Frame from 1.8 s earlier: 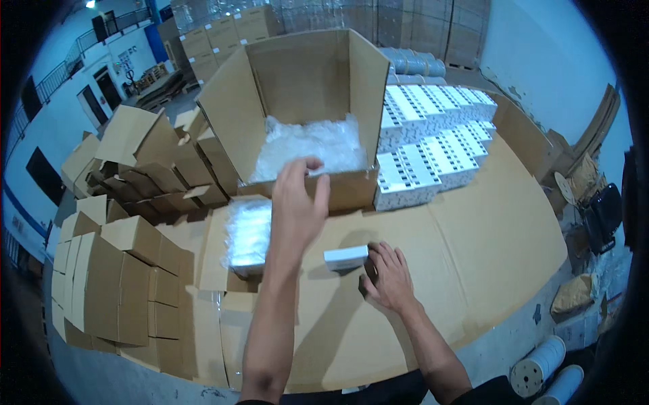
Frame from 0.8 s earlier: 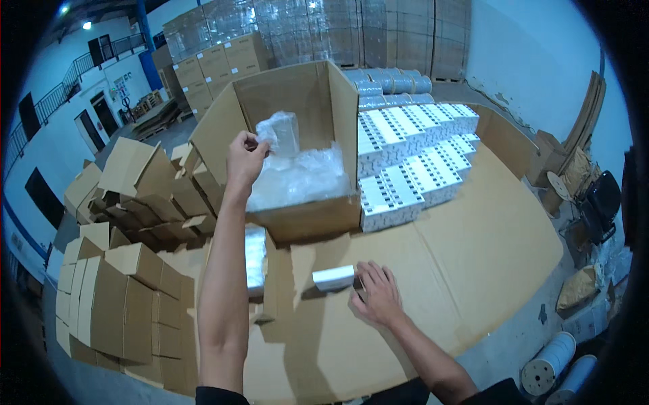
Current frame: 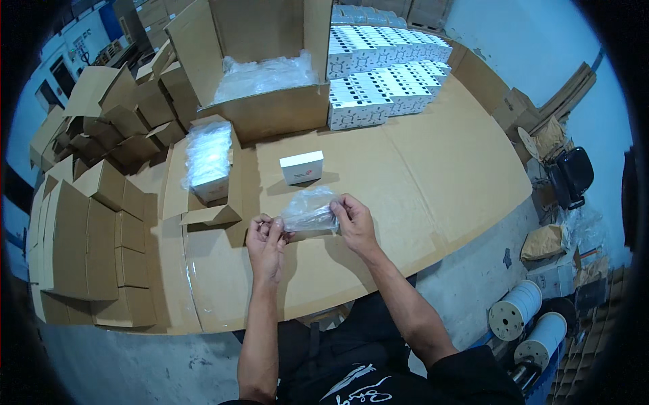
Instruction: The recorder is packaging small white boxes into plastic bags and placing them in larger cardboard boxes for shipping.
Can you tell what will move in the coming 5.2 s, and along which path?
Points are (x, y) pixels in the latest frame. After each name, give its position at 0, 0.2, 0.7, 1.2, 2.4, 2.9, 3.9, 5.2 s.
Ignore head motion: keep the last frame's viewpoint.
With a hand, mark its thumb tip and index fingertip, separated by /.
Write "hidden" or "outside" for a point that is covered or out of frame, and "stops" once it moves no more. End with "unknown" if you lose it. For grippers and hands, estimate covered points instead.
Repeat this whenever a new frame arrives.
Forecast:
clear plastic bag: (309, 211) (306, 214) (303, 222) (319, 234) (313, 226) (310, 226) (314, 231) (306, 211)
left hand: (279, 220)/(274, 220) (273, 220)/(267, 215) (272, 208)/(275, 208) (311, 216)/(304, 210) (298, 219)/(291, 215) (318, 235)/(298, 225) (319, 239)/(302, 224) (313, 230)/(293, 221)
right hand: (331, 205)/(329, 209) (330, 205)/(329, 211) (328, 210)/(330, 214) (329, 213)/(332, 212) (325, 211)/(326, 207) (327, 201)/(327, 183) (328, 237)/(303, 217) (338, 159)/(332, 137)

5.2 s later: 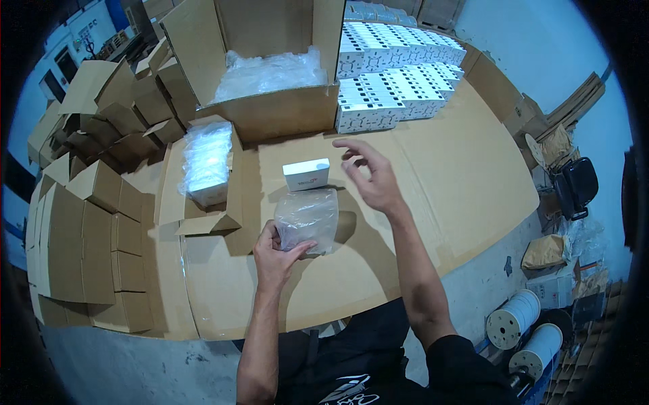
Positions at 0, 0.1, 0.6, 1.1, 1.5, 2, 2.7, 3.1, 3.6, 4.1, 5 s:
small white box with red logo: (306, 175) (306, 175) (324, 145) (317, 169) (311, 187) (309, 196) (302, 194) (303, 205) (311, 194) (316, 199) (326, 193)
clear plastic bag: (307, 221) (304, 220) (304, 215) (305, 217) (306, 217) (306, 218) (305, 207) (304, 200) (307, 195) (313, 196) (325, 194)
left hand: (315, 241)/(294, 231) (310, 238)/(289, 227) (309, 234)/(288, 222) (306, 232)/(286, 222) (305, 232)/(286, 222) (293, 214)/(292, 209) (277, 194)/(283, 194) (271, 184)/(280, 171) (301, 200)/(291, 179) (301, 193)/(300, 189) (318, 204)/(321, 191)
right hand: (343, 169)/(338, 145) (330, 176)/(324, 153) (344, 158)/(351, 149) (345, 168)/(349, 161) (335, 175)/(339, 168) (327, 181)/(331, 176) (318, 187)/(311, 185) (320, 182)/(312, 174) (321, 190)/(315, 181) (327, 182)/(330, 181) (326, 193)/(319, 185)

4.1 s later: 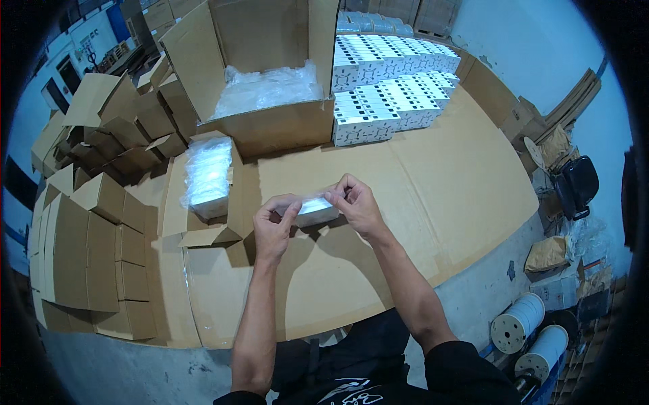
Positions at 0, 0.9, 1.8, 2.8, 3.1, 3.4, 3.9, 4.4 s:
small white box with red logo: (315, 211) (325, 205) (266, 171) (201, 210) (203, 214) (205, 210) stops
clear plastic bag: (312, 208) (324, 206) (261, 170) (199, 209) (201, 212) (204, 208) stops
left hand: (301, 205)/(300, 201) (318, 215)/(320, 202) (300, 286)/(284, 261) (299, 288)/(288, 266) (299, 290)/(288, 267) (295, 290)/(285, 268) (295, 267)/(284, 243) (295, 213)/(289, 204)
right hand: (326, 193)/(329, 193) (325, 205)/(319, 197) (309, 172)/(302, 157) (229, 199)/(220, 190) (230, 204)/(222, 196) (225, 211)/(225, 200) (366, 174)/(364, 165) (442, 80)/(442, 68)

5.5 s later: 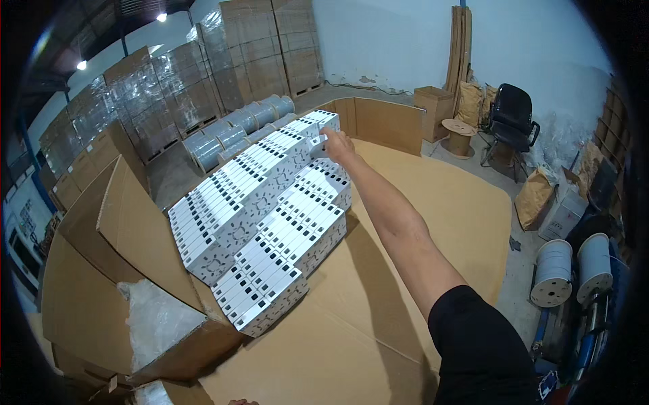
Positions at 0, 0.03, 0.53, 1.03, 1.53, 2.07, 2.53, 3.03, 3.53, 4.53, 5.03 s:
small white box with red logo: (318, 145) (318, 145) (330, 163) (260, 384) (252, 389) (256, 393) (254, 402) stops
clear plastic bag: hidden hidden hidden hidden hidden hidden hidden hidden (112, 307) outside outside
left hand: outside/(249, 404) outside/(249, 404) outside/(259, 401) (247, 398)/(247, 384) (252, 397)/(212, 380) (252, 400)/(216, 382) (156, 318)/(147, 307) (157, 284)/(155, 279) (88, 304)/(100, 299) outside outside
right hand: (325, 143)/(321, 133) (325, 143)/(321, 133) (337, 159)/(333, 145) (274, 379)/(266, 366) (278, 379)/(268, 358) (287, 387)/(269, 359) (299, 393)/(286, 358) (294, 395)/(283, 358) (299, 391)/(287, 354) outside outside

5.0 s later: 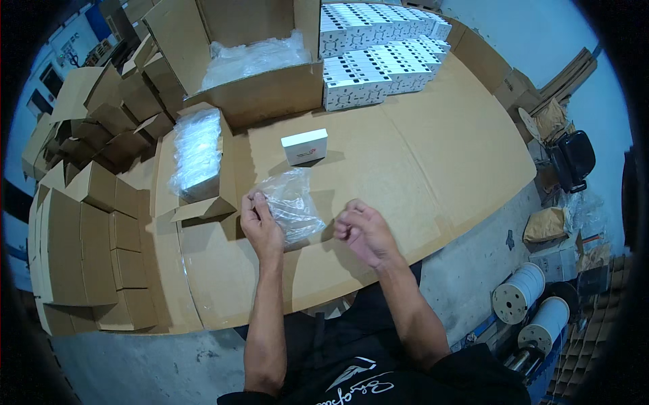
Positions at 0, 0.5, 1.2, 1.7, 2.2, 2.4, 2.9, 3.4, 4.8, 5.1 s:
clear plastic bag: (290, 207) (284, 204) (296, 208) (306, 209) (303, 212) (308, 215) (311, 210) (307, 208) (307, 201) (306, 198)
left hand: (256, 193)/(266, 197) (245, 194)/(257, 200) (255, 192)/(266, 201) (271, 194)/(279, 200) (293, 208)/(280, 195) (315, 227)/(296, 199) (318, 225)/(302, 201) (318, 222)/(300, 203) (320, 224)/(289, 197) (318, 221)/(287, 193)
right hand: (343, 212)/(345, 213) (328, 226)/(332, 227) (329, 216)/(331, 219) (341, 163)/(333, 171) (332, 196)/(330, 204) (328, 194)/(326, 197) (316, 192)/(313, 176) (315, 190)/(318, 186) (315, 198)/(294, 184) (335, 131)/(329, 113)

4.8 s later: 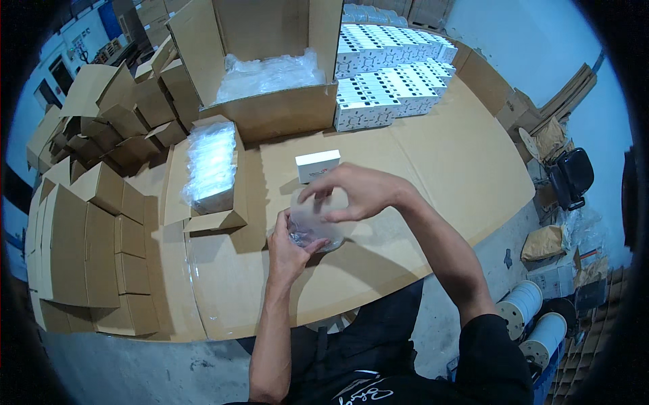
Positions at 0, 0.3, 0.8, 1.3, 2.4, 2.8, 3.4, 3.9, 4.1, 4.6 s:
small white box with red logo: (317, 166) (317, 166) (318, 165) (334, 142) (322, 180) (318, 190) (306, 189) (308, 181) stops
clear plastic bag: (318, 219) (316, 215) (313, 212) (311, 213) (311, 215) (312, 223) (307, 220) (304, 198) (305, 196) (308, 185)
left hand: (328, 241)/(300, 213) (327, 238)/(298, 210) (326, 234)/(295, 207) (324, 236)/(292, 209) (322, 234)/(291, 208) (303, 208)/(293, 200) (288, 191)/(292, 191) (283, 176)/(286, 173) (277, 174)/(280, 162) (273, 175)/(283, 161)
right hand: (327, 216)/(307, 202) (348, 152)/(342, 134) (337, 171)/(335, 155) (353, 156)/(360, 148) (342, 174)/(345, 163) (334, 178)/(337, 170) (325, 183)/(322, 186) (325, 171)/(313, 168) (330, 166)/(317, 163) (337, 162)/(331, 164)

